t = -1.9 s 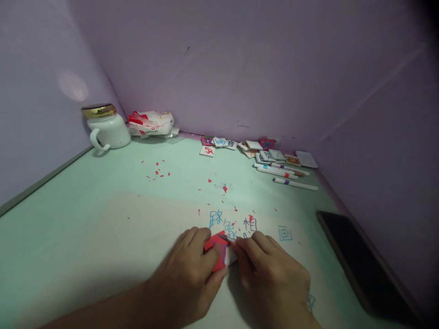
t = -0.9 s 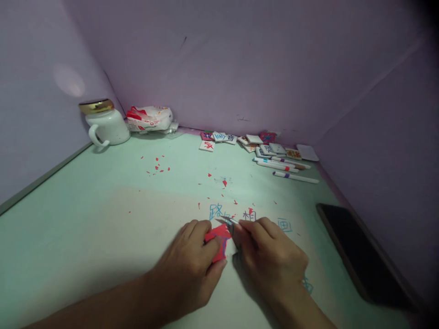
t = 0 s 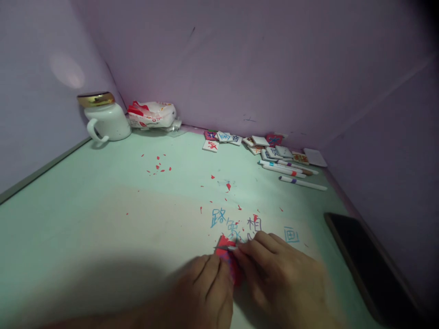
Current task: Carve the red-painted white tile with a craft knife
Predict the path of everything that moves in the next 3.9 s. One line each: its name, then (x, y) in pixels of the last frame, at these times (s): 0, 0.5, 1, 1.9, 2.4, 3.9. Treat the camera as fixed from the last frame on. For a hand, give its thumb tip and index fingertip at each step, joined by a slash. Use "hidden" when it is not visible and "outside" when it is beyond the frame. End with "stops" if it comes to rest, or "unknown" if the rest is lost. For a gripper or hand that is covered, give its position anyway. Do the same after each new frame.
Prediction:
craft knife: (235, 249) (236, 242) (243, 248) (245, 251) (245, 245) (259, 235)
left hand: (223, 289)/(236, 280) (225, 305)/(235, 287) (224, 308)/(234, 285) (228, 300)/(240, 284) (222, 305)/(235, 288) (231, 299)/(237, 290)
right hand: (247, 246)/(244, 262) (247, 239)/(246, 255) (247, 249)/(243, 253) (256, 254)/(253, 273) (254, 241)/(252, 255) (261, 236)/(259, 238)

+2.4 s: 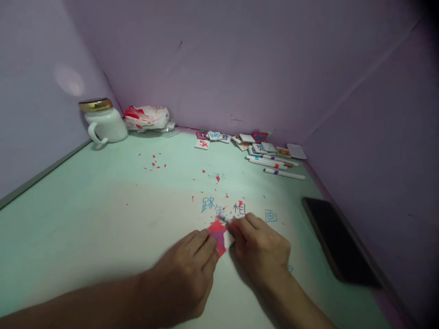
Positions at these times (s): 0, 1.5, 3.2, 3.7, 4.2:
red-painted white tile: (219, 238) (220, 236) (267, 192) (282, 190) (299, 195)
craft knife: (230, 225) (241, 215) (284, 222) (291, 221) (310, 213)
left hand: (208, 267)/(220, 258) (215, 262)/(222, 259) (217, 280)/(234, 265) (169, 177)/(170, 160) (227, 209)/(228, 192)
right hand: (237, 220)/(237, 233) (242, 215)/(242, 218) (269, 199)/(265, 212) (292, 194)/(281, 205) (304, 199)/(294, 212)

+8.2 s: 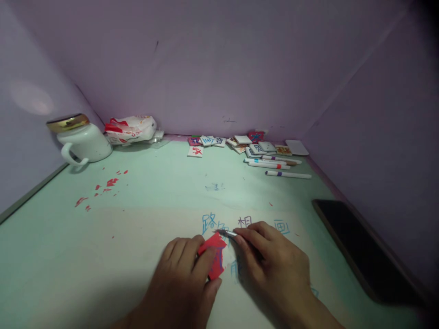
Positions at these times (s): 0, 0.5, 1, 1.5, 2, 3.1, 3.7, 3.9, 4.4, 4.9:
craft knife: (237, 237) (235, 237) (243, 230) (237, 239) (235, 238) (231, 253) (239, 235) (238, 239) stops
left hand: (207, 269)/(218, 253) (207, 269)/(217, 254) (203, 268)/(213, 255) (204, 270)/(215, 257) (203, 272)/(217, 262) (204, 256)/(214, 260) (210, 277)/(223, 269) (205, 272)/(221, 268) (207, 270)/(224, 269) (207, 270)/(225, 269)
right hand: (239, 237)/(233, 234) (236, 236)/(231, 237) (246, 234)/(241, 233) (238, 237)/(236, 240) (236, 234)/(236, 242) (233, 251)/(229, 259) (241, 230)/(240, 236) (237, 231)/(238, 242) (235, 233)/(236, 243) (235, 231)/(236, 239)

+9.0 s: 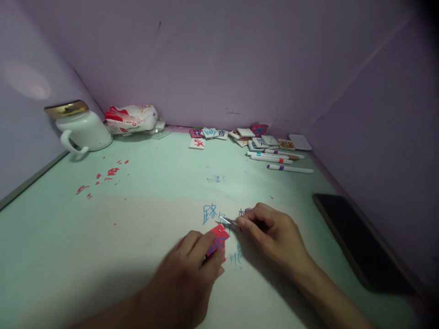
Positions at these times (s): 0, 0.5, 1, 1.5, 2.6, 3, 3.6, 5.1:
left hand: (211, 260)/(224, 254) (211, 261)/(225, 256) (211, 261)/(224, 254) (212, 262)/(224, 258) (212, 264)/(224, 266) (212, 263)/(224, 261) (212, 264)/(222, 267) (212, 263)/(223, 263)

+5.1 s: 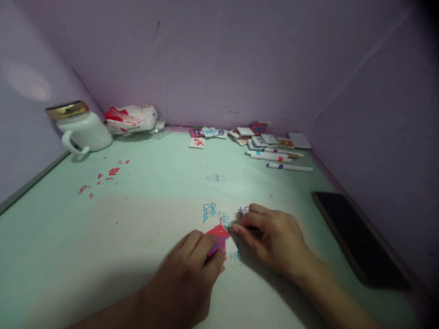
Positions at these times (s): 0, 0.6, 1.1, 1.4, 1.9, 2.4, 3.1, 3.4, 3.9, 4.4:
craft knife: (239, 229) (242, 223) (237, 230) (236, 230) (238, 232) (256, 214) (243, 223) (238, 227) (234, 225) (234, 226)
left hand: (212, 260)/(223, 260) (213, 261)/(222, 263) (214, 263)/(223, 266) (214, 265)/(226, 266) (215, 264)/(222, 269) (211, 258)/(223, 264) (214, 251)/(220, 245) (212, 250)/(221, 240) (204, 248)/(217, 243) (204, 249)/(217, 243)
right hand: (235, 225)/(241, 233) (242, 219)/(241, 228) (235, 224)/(237, 231) (234, 224)/(237, 231) (233, 227)/(238, 233) (254, 208)/(252, 218) (244, 219)/(242, 223) (239, 222)/(238, 228) (234, 222)/(235, 229) (235, 220)/(239, 231)

